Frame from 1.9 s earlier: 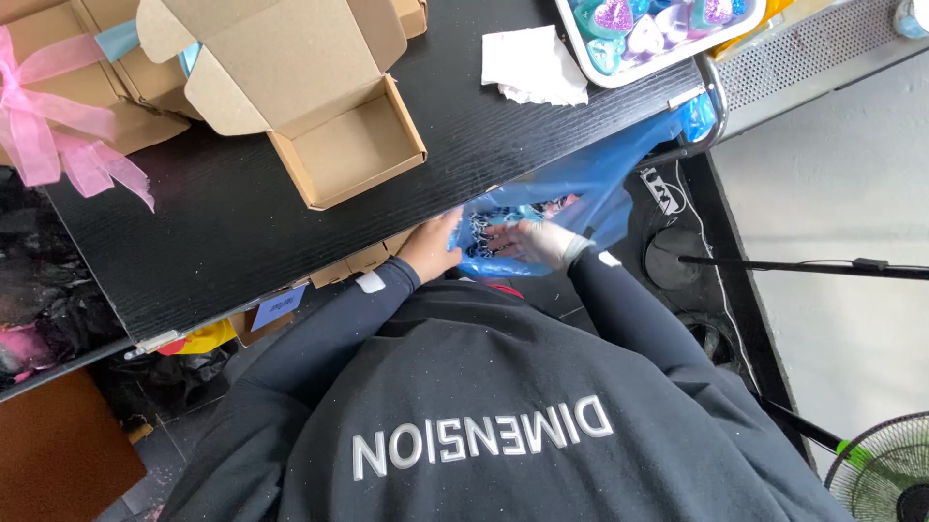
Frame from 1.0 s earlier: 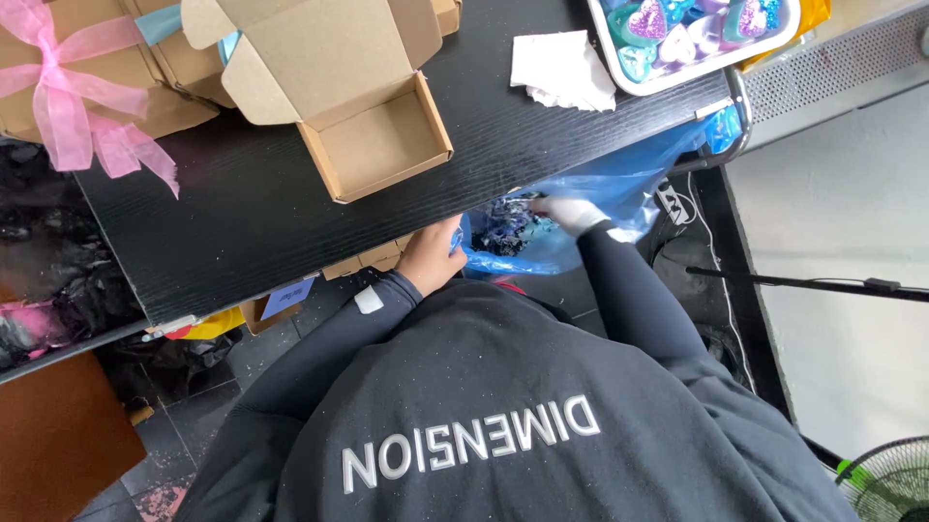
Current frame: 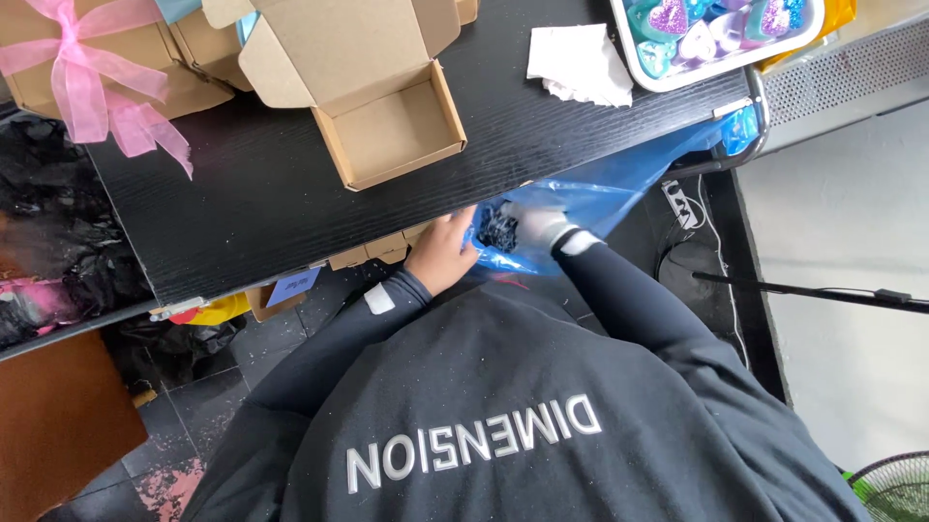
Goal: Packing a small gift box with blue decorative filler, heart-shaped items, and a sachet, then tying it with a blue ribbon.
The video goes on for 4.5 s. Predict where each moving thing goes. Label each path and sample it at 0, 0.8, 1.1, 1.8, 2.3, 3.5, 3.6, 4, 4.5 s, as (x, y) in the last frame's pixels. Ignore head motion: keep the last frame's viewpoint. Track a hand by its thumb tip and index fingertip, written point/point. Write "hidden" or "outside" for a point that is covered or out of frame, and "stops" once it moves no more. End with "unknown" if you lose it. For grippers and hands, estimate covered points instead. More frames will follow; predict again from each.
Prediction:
blue plastic bag: (566, 210) (568, 223) (556, 220) (564, 211) (586, 194) (637, 185) (637, 189) (593, 212) (606, 195)
bunch of blue and black shredded paper: (499, 226) (533, 207) (526, 203) (528, 207) (529, 211) (552, 210) (549, 211) (611, 210) (546, 222)
left hand: (470, 245)/(476, 195) (467, 226)/(461, 193) (470, 225)/(460, 195) (474, 226)/(466, 203) (507, 237)/(492, 191) (531, 254)/(509, 204) (536, 259)/(517, 204) (515, 241)/(505, 234) (507, 233)/(494, 227)
right hand: (514, 218)/(502, 206) (545, 208)/(528, 180) (549, 212)/(546, 187) (488, 235)/(484, 229) (537, 214)/(526, 191) (578, 197)/(563, 184) (563, 197)/(550, 186) (644, 187)/(632, 180) (565, 225)/(553, 203)

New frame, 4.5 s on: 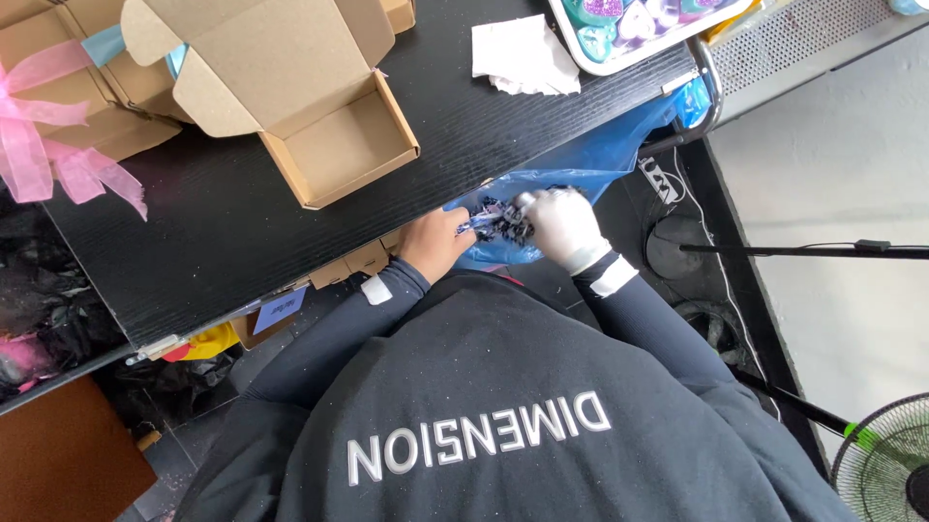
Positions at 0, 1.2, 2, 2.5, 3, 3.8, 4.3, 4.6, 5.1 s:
blue plastic bag: (552, 188) (525, 207) (533, 189) (524, 213) (430, 252) stops
bunch of blue and black shredded paper: (511, 219) (652, 186) (508, 228) (635, 193) (510, 219) (344, 238) (336, 244) (331, 248) (345, 263)
left hand: (473, 234)/(460, 229) (461, 233)/(445, 230) (463, 225)/(449, 200) (460, 227)/(454, 202) (421, 199)/(490, 219) (274, 187)/(329, 185) (328, 209)/(383, 159) (244, 207)/(317, 131) (256, 207)/(329, 138)
right hand: (531, 220)/(516, 199) (694, 151)/(666, 171) (499, 188)/(492, 193) (627, 161)/(629, 183) (488, 205)/(481, 215) (408, 262)/(370, 239) (385, 249)/(339, 215) (349, 321)/(308, 266) (345, 325)/(313, 268)

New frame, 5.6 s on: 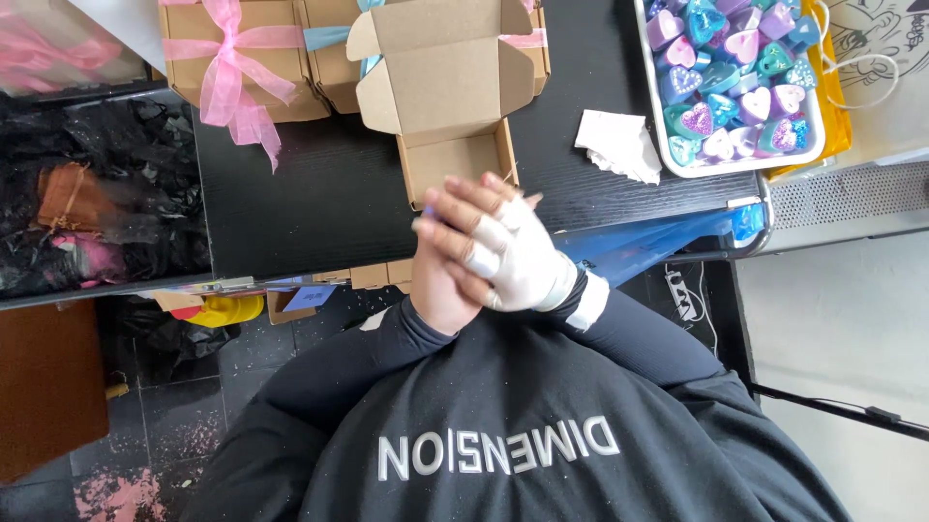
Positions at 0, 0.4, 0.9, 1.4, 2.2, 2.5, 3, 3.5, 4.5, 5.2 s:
bunch of blue and black shredded paper: (433, 218) (447, 154) (484, 183) (479, 182) (492, 182) (489, 184) (482, 183) (477, 182) (457, 188) (479, 159)
small open cardboard box: (456, 157) (456, 157) (456, 157) (471, 182) (480, 181) (484, 183) (480, 182) (477, 180) (468, 186) (469, 180)
left hand: (435, 208)/(479, 185) (424, 130)/(432, 127) (502, 227)/(512, 135) (474, 247)/(463, 194) (489, 253)/(474, 201) (475, 224)/(448, 195) (461, 234)/(440, 208) (472, 233)/(446, 202) (453, 242)/(436, 222) (467, 229)/(439, 188)
right hand: (451, 271)/(428, 218) (482, 224)/(494, 177) (505, 237)/(519, 214) (481, 257)/(483, 193) (498, 241)/(503, 188) (508, 226)/(525, 187) (508, 242)/(528, 203) (502, 237)/(517, 198) (455, 167)/(467, 155) (550, 158)/(556, 147)

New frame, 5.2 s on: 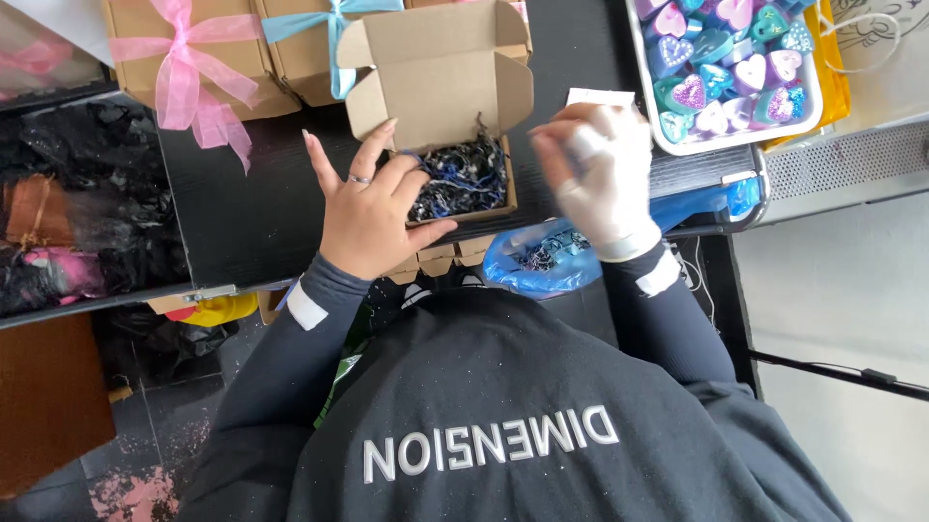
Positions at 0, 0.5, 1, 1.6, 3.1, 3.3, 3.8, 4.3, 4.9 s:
small open cardboard box: (453, 174) (451, 145) stops
white tissue: (601, 99) (635, 119) (625, 153) hidden hidden hidden hidden hidden hidden
round purple glitter piece: hidden hidden hidden hidden (596, 159) (554, 179) (539, 178) stops
left hand: (453, 227)/(421, 186) (483, 227)/(479, 205) (497, 246)/(492, 224) (501, 250)/(495, 223) (505, 250)/(495, 221) (508, 249)/(497, 221) (506, 249)/(494, 223) (505, 246)/(494, 220) (497, 234)/(490, 214)
right hand: (536, 149)/(541, 138) (600, 161)/(597, 113) (572, 164)/(579, 114) (770, 27)/(769, 37) (594, 171)/(596, 145) (560, 192)/(554, 169) (708, 34)/(743, 25) outside (670, 67)/(696, 26)

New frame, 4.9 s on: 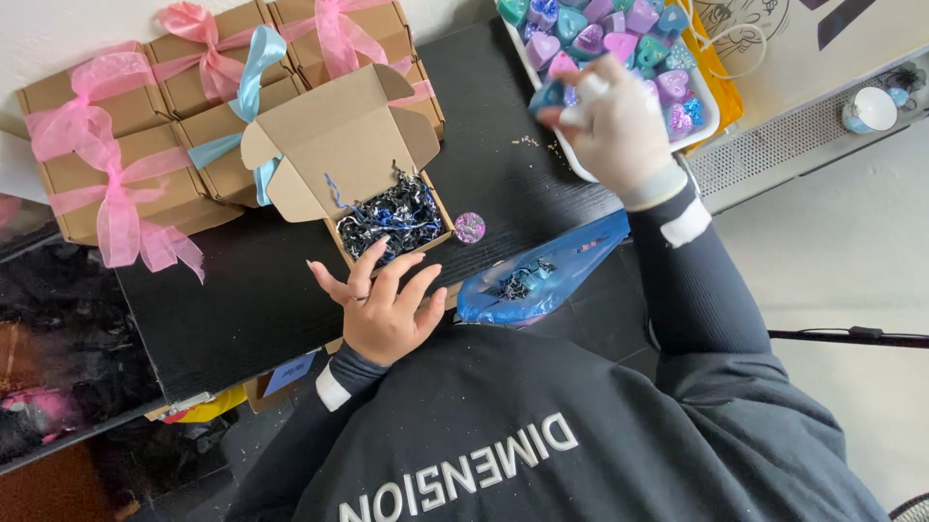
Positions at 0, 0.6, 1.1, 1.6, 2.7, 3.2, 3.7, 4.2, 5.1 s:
white tissue: hidden hidden (552, 211) (423, 271) (445, 267) (439, 268) (473, 297) (478, 286) (507, 318)
round purple glitter piece: (469, 228) (469, 228) (472, 248) (431, 289) (465, 293) (452, 288) (445, 300) (427, 299) (408, 311)
blue heart-shaped piece: (547, 100) (509, 228) (494, 225) stops
left hand: (444, 289)/(434, 273) (483, 250)/(461, 212) (484, 264)/(464, 225) (453, 304)/(422, 276) (473, 311)/(456, 268) (466, 313)/(443, 273) (453, 317)/(441, 278) (448, 325)/(425, 279) (393, 337)/(420, 286)
right hand: (553, 115)/(563, 79) (523, 243)/(491, 207) (540, 224)/(562, 184) (440, 279)/(414, 263) (484, 303)/(442, 258) (473, 293)/(443, 268) (464, 298)/(447, 300) (472, 287)/(468, 283) (504, 345)/(479, 328)

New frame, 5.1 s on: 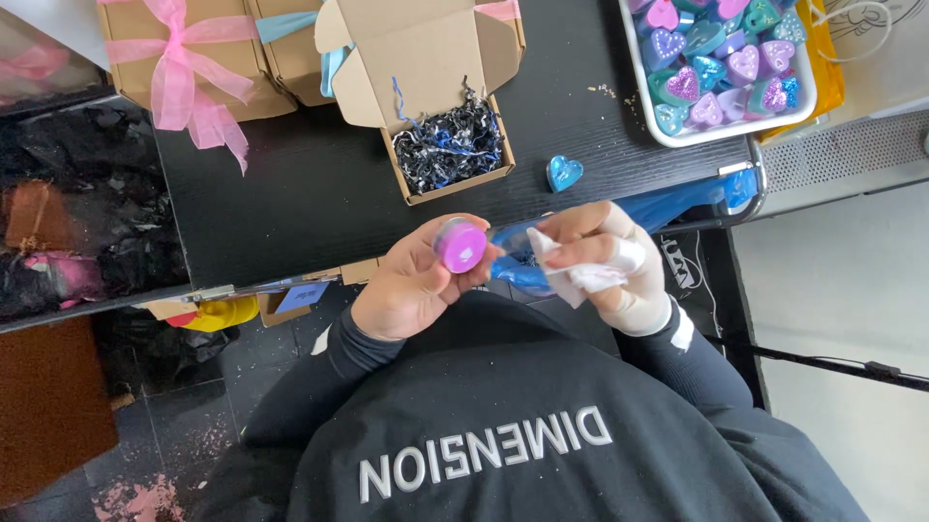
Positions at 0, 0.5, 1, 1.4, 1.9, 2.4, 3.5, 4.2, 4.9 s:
white tissue: (578, 270) (549, 249) (487, 269) (543, 263) (514, 286) (536, 230) (589, 198) (604, 195) (559, 230)
round purple glitter piece: (462, 246) (446, 258) (452, 235) (464, 250) (485, 249) (485, 244) (442, 262) (419, 252) (368, 217)
blue heart-shaped piece: (565, 173) (565, 173) (565, 173) (565, 173) (565, 173) (565, 173) (565, 173) (571, 181) (519, 227)
left hand: (445, 269)/(477, 223) (425, 281)/(460, 226) (451, 255)/(448, 231) (434, 258)/(478, 223) (467, 265)/(490, 235) (469, 251)/(489, 230) (446, 288)/(447, 233) (434, 276)/(427, 225) (394, 232)/(342, 188)
right hand: (568, 298)/(542, 275) (556, 251)/(547, 220) (473, 274)/(462, 253) (515, 269)/(527, 247) (480, 289)/(494, 271) (519, 220)/(537, 215) (540, 214)/(576, 155) (552, 202)/(580, 167) (514, 258)/(523, 208)

